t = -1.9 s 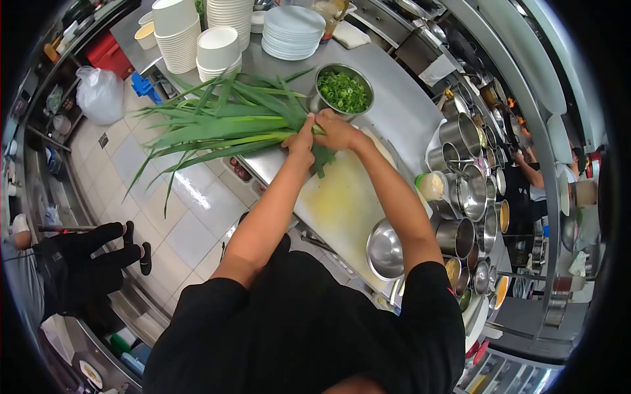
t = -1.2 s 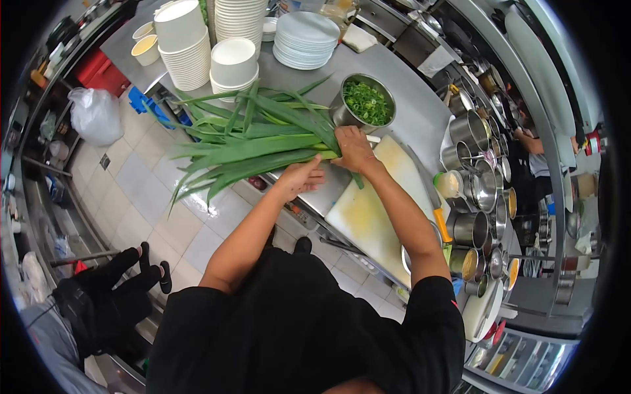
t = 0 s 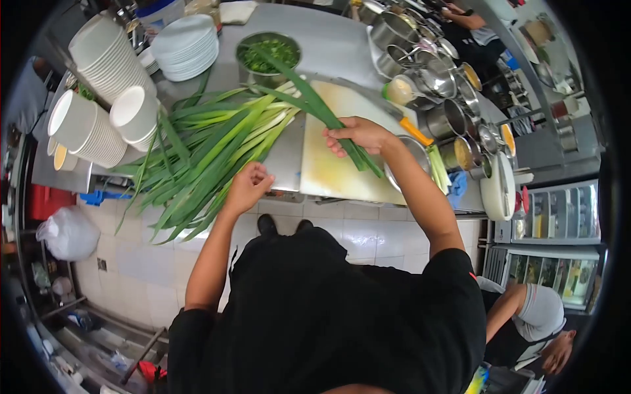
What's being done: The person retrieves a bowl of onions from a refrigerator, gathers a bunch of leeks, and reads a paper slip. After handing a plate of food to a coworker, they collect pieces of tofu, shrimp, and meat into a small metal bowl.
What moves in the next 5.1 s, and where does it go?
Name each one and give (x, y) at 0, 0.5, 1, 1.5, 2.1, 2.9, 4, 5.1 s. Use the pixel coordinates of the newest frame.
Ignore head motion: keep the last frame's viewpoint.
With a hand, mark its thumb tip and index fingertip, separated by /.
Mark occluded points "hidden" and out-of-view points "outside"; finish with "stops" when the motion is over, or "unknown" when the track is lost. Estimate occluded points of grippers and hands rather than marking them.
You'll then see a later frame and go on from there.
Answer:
loose green leek leaves: (317, 106) (338, 142) (357, 186) (322, 109) (401, 131) (407, 172) (394, 101) (329, 105)
empty steel mixing bowl: (406, 164) (406, 164) (406, 164) (445, 180) (476, 195) (478, 193) (560, 102) hidden
left hand: (272, 177)/(268, 168) (281, 166)/(283, 145) (326, 162)/(346, 151) (335, 107)/(332, 114) (413, 138)/(394, 143) (413, 180)/(413, 175) (405, 75)/(402, 60) (306, 58)/(313, 53)
right hand: (330, 133)/(325, 136) (343, 163)/(331, 166) (409, 192)/(401, 182) (441, 212)/(447, 208) (470, 206)/(473, 206) (466, 204)/(469, 201) (560, 118)/(565, 114) (404, 161)/(400, 164)

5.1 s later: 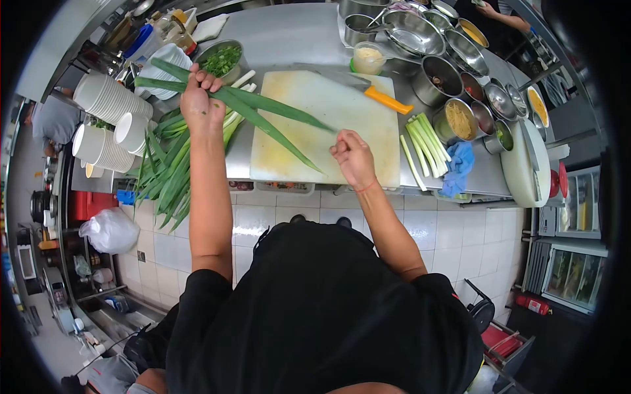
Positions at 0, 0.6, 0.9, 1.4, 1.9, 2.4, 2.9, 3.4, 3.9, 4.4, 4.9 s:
loose green leek leaves: (229, 97) (194, 120) (155, 139) (155, 142) (261, 107) (377, 105) (326, 82) (334, 108) (342, 121) (329, 98) (337, 106)
left hand: (191, 70)/(195, 63) (156, 98)/(158, 91) (131, 100)/(139, 89) (151, 112)/(159, 103) (261, 112)/(263, 120) (386, 122)/(384, 99) (344, 114)/(348, 95) (351, 122)/(346, 115) (351, 121)/(342, 115) (308, 149)/(295, 125) (252, 253)/(253, 253)
right hand: (343, 133)/(338, 137) (297, 161)/(294, 174) (363, 153)/(356, 140) (338, 123)/(334, 115) (370, 121)/(375, 131) (462, 190)/(454, 193) (438, 192)/(434, 196) (429, 171)/(424, 170) (349, 140)/(351, 126) (363, 134)/(374, 133) (284, 148)/(288, 156)

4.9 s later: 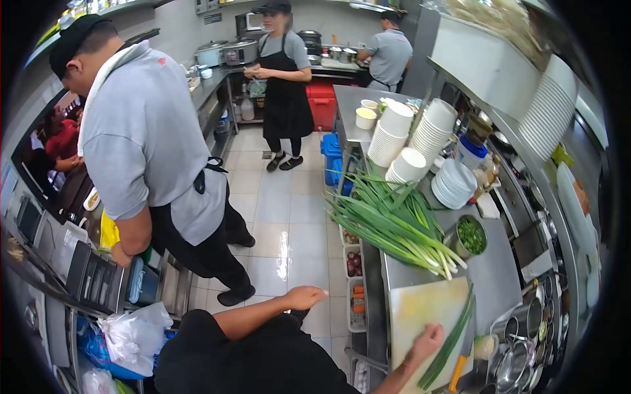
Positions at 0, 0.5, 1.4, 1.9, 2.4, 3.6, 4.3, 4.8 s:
white paper order slip: hidden (223, 86) (223, 86) (314, 281) (354, 252) (381, 296) (406, 326) outside
left hand: (325, 299)/(321, 297) (324, 268)/(319, 263) (327, 250)/(327, 253) (314, 281)/(316, 277) (353, 254)/(355, 248) (380, 297)/(382, 289) (406, 323)/(410, 317) (373, 390)/(381, 389)
right hand: (433, 319)/(425, 323) (372, 265)/(369, 270) (410, 320)/(408, 320) (406, 314)/(403, 317) (393, 295)/(386, 294) (421, 304)/(416, 304) (423, 342)/(419, 342) outside

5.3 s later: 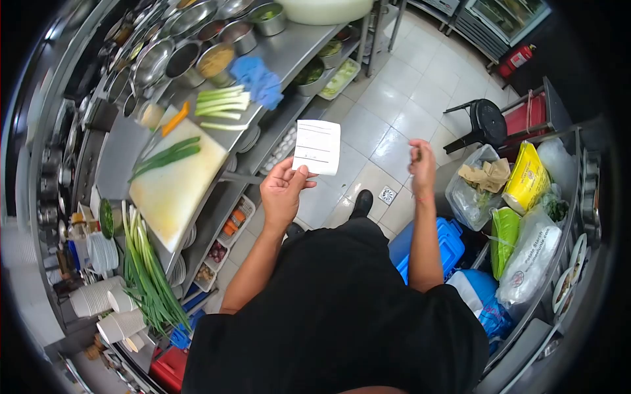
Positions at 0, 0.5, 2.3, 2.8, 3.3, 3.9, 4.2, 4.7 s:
white paper order slip: (317, 148) (400, 110) hidden (163, 132) (133, 47) hidden hidden hidden
left hand: (305, 166)/(302, 154) (399, 118)/(392, 109) unknown
right hand: (422, 140)/(411, 142) (512, 164)/(521, 169) unknown

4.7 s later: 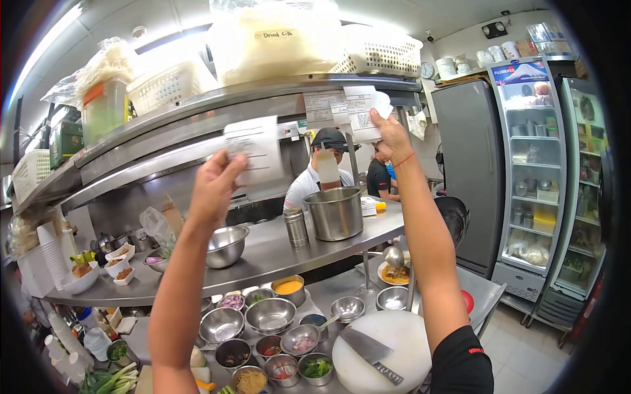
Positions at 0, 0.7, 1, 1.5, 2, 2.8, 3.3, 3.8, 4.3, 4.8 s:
white paper order slip: (252, 151) (321, 122) (328, 120) (343, 235) (363, 382) hidden hidden hidden hidden hidden
printed order ticket: (367, 112) (352, 109) (353, 109) (369, 237) (377, 383) hidden hidden hidden hidden hidden
printed order ticket: (363, 112) (348, 109) (351, 109) (369, 238) (376, 385) hidden hidden hidden hidden hidden
left hand: (241, 154)/(247, 151) (319, 123)/(318, 125) (326, 116)/(323, 120) (338, 245)/(335, 235) (346, 383)/(358, 379) unknown
right hand: (372, 108)/(369, 104) (354, 107)/(354, 101) (345, 111)/(347, 102) (377, 238)/(378, 224) (382, 389)/(391, 379) unknown

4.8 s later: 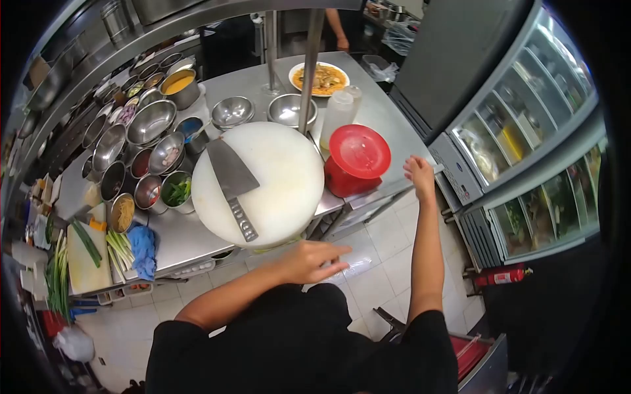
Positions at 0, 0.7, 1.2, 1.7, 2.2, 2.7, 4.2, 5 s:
white plate of noodles: (318, 79) (321, 78) (333, 79) (389, 78) (399, 137) (225, 325) outside outside
left hand: (341, 265)/(348, 247) (253, 125)/(246, 111) (244, 93)/(239, 90) (248, 88)/(244, 91) (167, 344)/(158, 334) outside unknown
right hand: (409, 156)/(408, 154) (341, 89)/(334, 93) (350, 90)/(344, 91) (408, 94)/(400, 93) (428, 168)/(418, 164) (260, 335)/(250, 330) outside outside

